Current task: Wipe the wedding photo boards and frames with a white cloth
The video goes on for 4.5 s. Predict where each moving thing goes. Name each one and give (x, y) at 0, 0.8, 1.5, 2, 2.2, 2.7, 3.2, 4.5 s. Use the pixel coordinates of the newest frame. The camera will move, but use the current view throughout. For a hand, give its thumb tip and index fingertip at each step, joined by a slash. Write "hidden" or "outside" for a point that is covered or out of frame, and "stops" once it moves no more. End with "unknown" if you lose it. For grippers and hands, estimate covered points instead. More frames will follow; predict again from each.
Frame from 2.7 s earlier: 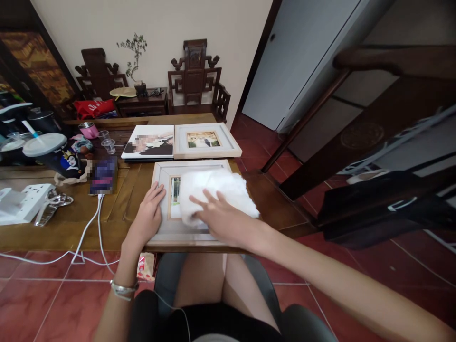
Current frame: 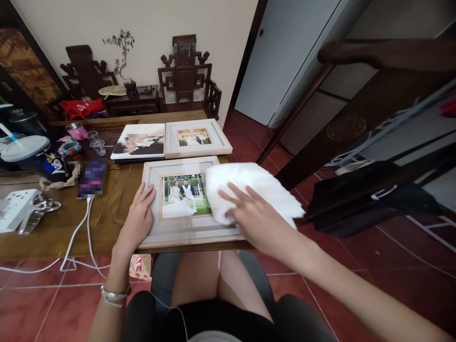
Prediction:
white cloth: (249, 192) (171, 165) (256, 209) (234, 174) (255, 209) (216, 166) (213, 211) (203, 175)
right hand: (245, 218)/(226, 217) (175, 179)/(161, 183) (246, 231)/(227, 232) (229, 193)/(214, 192) (247, 233)/(226, 232) (232, 202)/(202, 194) (230, 233)/(198, 230) (203, 198)/(179, 189)

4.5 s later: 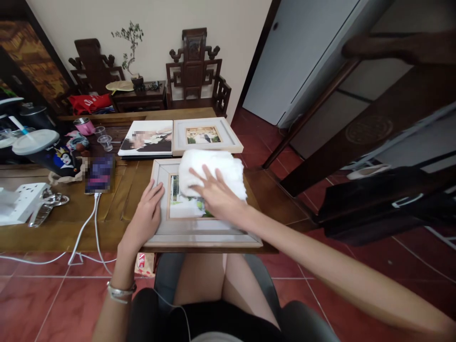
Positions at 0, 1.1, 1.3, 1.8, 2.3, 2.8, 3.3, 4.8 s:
white cloth: (212, 175) (185, 169) (194, 207) (202, 219) (278, 216) (229, 162) (180, 180) (204, 220)
left hand: (159, 202)/(168, 188) (162, 198)/(157, 175) (158, 197)/(158, 178) (158, 201)/(167, 187) (157, 203)/(168, 189) (160, 199)/(162, 180) (160, 200)/(137, 172) (162, 197)/(170, 184)
right hand: (212, 198)/(187, 188) (177, 191)/(166, 189) (189, 235)/(173, 231) (207, 247)/(189, 254) (273, 247)/(244, 249) (224, 180)/(206, 168) (167, 201)/(159, 198) (199, 259)/(186, 253)

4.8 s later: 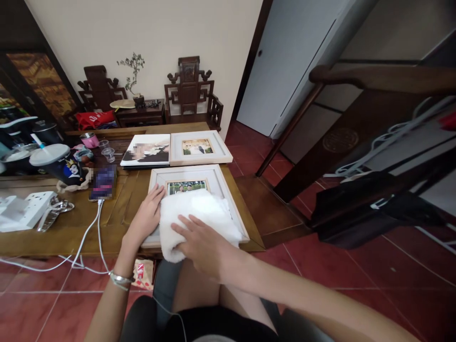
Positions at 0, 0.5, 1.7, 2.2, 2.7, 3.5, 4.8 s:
white cloth: (199, 221) (247, 198) (253, 212) (210, 171) (213, 220) (204, 205) (266, 231)
right hand: (194, 257)/(183, 253) (252, 226)/(226, 222) (253, 234)/(231, 241) (213, 186)/(193, 182) (217, 243)/(190, 242) (207, 221)/(182, 223) (242, 257)/(226, 254)

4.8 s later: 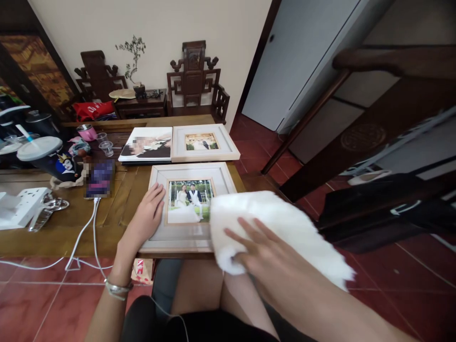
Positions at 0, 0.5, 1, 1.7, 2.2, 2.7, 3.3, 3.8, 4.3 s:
white cloth: (274, 237) (229, 168) (219, 167) (253, 232) (255, 213) (239, 230) stops
framed wedding photo with green garden scene: (192, 202) (192, 202) (192, 202) (190, 202) (147, 184) (212, 145) (258, 143) (276, 123) (303, 93)
framed wedding photo with golden backdrop: (202, 142) (202, 142) (202, 142) (202, 142) (202, 142) (200, 141) (198, 141) (205, 140) (210, 134)
left hand: (164, 201)/(167, 190) (164, 202)/(169, 191) (164, 202)/(168, 190) (158, 207)/(156, 201) (103, 206)/(113, 213) unknown
right hand: (250, 268)/(231, 263) (223, 183)/(205, 176) (218, 182)/(202, 183) (272, 271)/(234, 268) (253, 242)/(238, 238) (295, 172)/(267, 175) (304, 177)/(304, 164) unknown

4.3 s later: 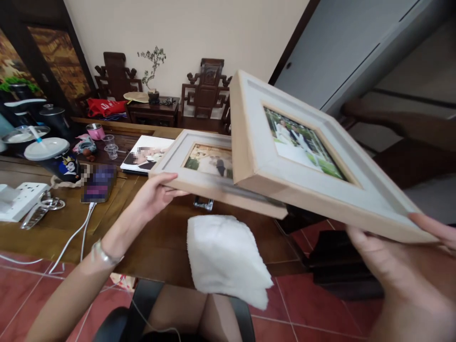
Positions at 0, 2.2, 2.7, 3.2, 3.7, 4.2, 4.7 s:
white cloth: (227, 257) (230, 249) (262, 222) (229, 225) (239, 197) (182, 187) (234, 218)
framed wedding photo with green garden scene: (305, 145) (204, 160) stops
framed wedding photo with golden backdrop: (212, 162) hidden (177, 228) (186, 227) stops
right hand: (391, 210)/(384, 194) (228, 282)/(206, 278) (266, 251)/(255, 241) (252, 258)/(225, 246) (250, 229)/(230, 214) (185, 205)/(166, 201) (242, 247)/(212, 232)

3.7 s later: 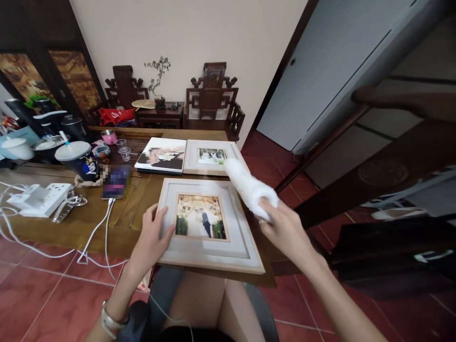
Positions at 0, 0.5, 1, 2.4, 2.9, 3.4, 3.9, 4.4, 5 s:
white cloth: (251, 189) (194, 183) (248, 209) (219, 236) (251, 241) (233, 237) (249, 214) (244, 233) (212, 232)
left hand: (171, 225)/(168, 209) (166, 226)/(180, 212) (163, 225)/(176, 209) (165, 218)/(176, 206) stops
right hand: (264, 217)/(243, 203) (198, 198)/(180, 196) (258, 234)/(227, 222) (215, 269)/(194, 259) (251, 275)/(223, 265) (237, 269)/(211, 262) (259, 244)/(230, 231) (257, 273)/(224, 260) (204, 259)/(192, 255)

